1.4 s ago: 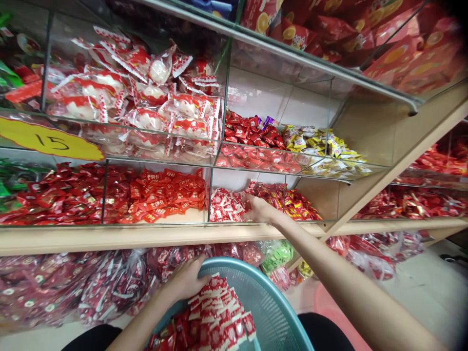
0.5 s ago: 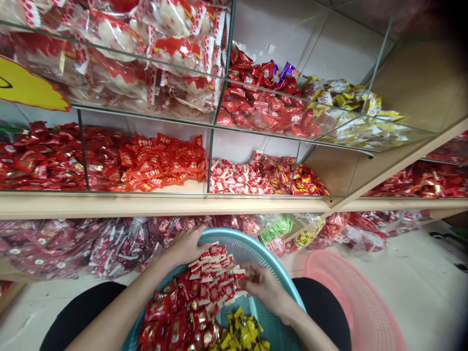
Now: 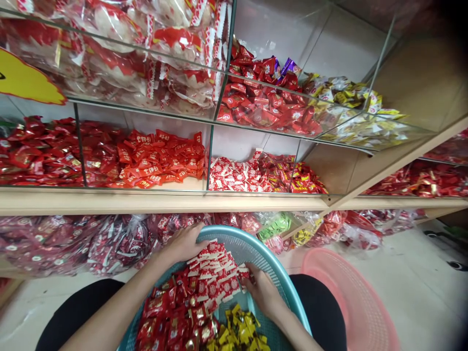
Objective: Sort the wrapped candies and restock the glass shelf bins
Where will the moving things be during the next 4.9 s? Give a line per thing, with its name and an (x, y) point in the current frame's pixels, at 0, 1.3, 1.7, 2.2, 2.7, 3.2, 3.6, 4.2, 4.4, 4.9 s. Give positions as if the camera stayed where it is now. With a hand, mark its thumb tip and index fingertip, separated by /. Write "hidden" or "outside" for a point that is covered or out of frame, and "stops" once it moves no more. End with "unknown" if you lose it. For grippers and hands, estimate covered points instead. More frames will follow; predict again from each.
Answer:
teal plastic basket: (217, 305) (216, 305) (216, 305) (220, 298) (220, 284) stops
handful of red-and-white wrapped candies: (244, 276) (243, 263) (238, 260) hidden hidden hidden hidden hidden hidden hidden
right hand: (248, 278)/(244, 266) (247, 260)/(243, 253) (239, 258)/(236, 253) (253, 212)/(247, 210) unknown

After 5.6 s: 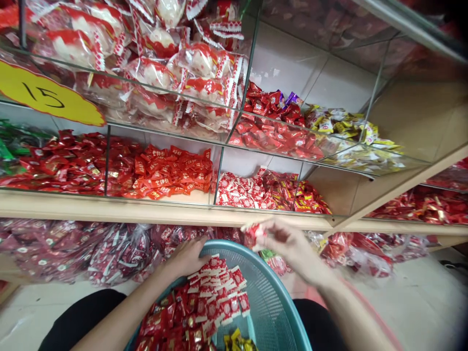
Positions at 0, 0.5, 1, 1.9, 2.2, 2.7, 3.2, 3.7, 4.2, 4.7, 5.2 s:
teal plastic basket: (220, 315) (220, 317) (219, 318) (220, 315) (222, 308) (222, 299) (220, 300) (219, 302) (220, 302) (220, 301) (220, 306)
handful of red-and-white wrapped candies: (255, 236) (238, 270) (236, 273) (236, 285) hidden hidden hidden hidden hidden hidden hidden
right hand: (258, 238)/(255, 234) (234, 271)/(237, 270) (237, 271)/(236, 267) (239, 296)/(237, 289) (251, 195)/(254, 200) (242, 208)/(250, 203) (231, 200)/(240, 196) (233, 203)/(241, 201) (247, 189)/(253, 186) (255, 195)/(256, 187) (255, 196)/(257, 190)

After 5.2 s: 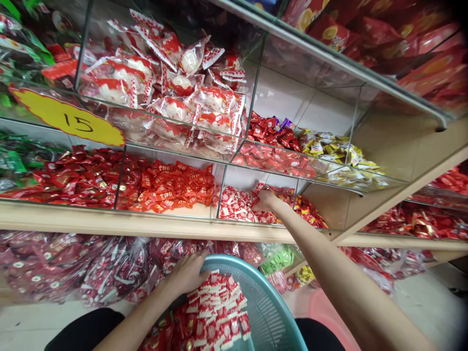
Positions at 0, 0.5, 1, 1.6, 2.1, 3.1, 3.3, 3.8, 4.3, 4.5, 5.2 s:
teal plastic basket: (222, 326) (220, 346) (220, 348) (218, 350) outside outside outside outside stops
handful of red-and-white wrapped candies: (255, 201) (258, 200) (257, 201) (259, 239) (249, 318) (250, 313) (251, 312) (243, 311) (240, 310) (241, 314) (242, 318)
right hand: (255, 210)/(257, 204) (256, 208)/(261, 203) (254, 209)/(258, 202) (252, 244)/(257, 247) (250, 322)/(251, 323) (254, 319)/(251, 311) (254, 318)/(251, 306) (240, 330)/(237, 311) (242, 322)/(237, 312) (243, 329)/(237, 328) (254, 349)/(232, 324)

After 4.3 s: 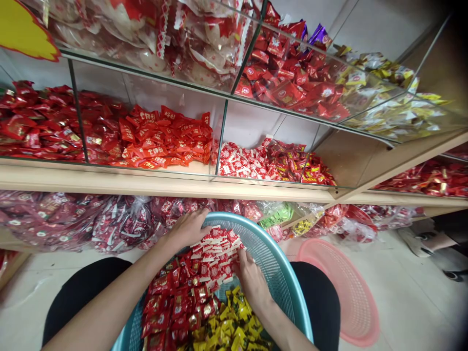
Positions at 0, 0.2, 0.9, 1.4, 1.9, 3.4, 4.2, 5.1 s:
teal plastic basket: (216, 294) (216, 295) (215, 296) (214, 296) (215, 291) (222, 270) (221, 270) (218, 287)
right hand: (240, 265)/(237, 258) (242, 270)/(236, 269) (251, 282)/(232, 266) (246, 270)/(235, 264) (249, 260)/(241, 259) (265, 173)/(257, 169) (263, 175)/(263, 173) (251, 179)/(254, 172)

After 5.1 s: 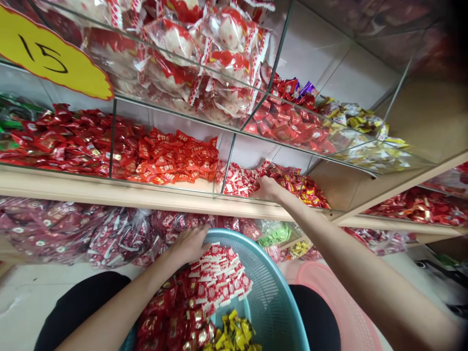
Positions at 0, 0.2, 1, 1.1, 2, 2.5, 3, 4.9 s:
teal plastic basket: (216, 308) (215, 311) (213, 322) stops
handful of red-and-white wrapped candies: (254, 188) (254, 187) (221, 284) (216, 292) (224, 283) (221, 279) (220, 279) hidden
right hand: (252, 198)/(255, 191) (254, 197)/(255, 192) (215, 289)/(216, 283) (211, 299)/(210, 290) (222, 290)/(220, 278) (218, 284)/(221, 275) (217, 284)/(219, 279) unknown

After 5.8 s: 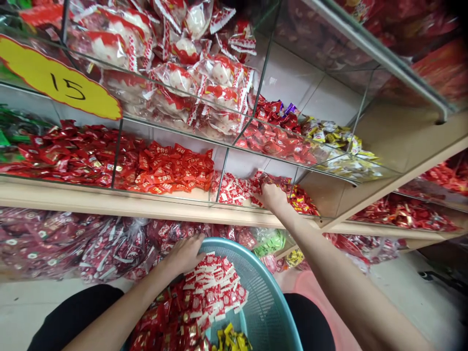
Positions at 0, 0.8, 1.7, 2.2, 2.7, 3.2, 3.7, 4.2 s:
teal plastic basket: (215, 313) (214, 315) (211, 324) (209, 326) (209, 325) (209, 324) (213, 318) (216, 305)
handful of red-and-white wrapped candies: hidden hidden (251, 194) (251, 195) (252, 195) (263, 186) (237, 269) (238, 271)
left hand: (204, 252)/(205, 243) (203, 252)/(204, 245) (203, 252)/(204, 245) (204, 253)/(204, 246) (203, 253)/(204, 245) (205, 252)/(206, 244) (207, 247)/(208, 239) (233, 281)/(241, 270)

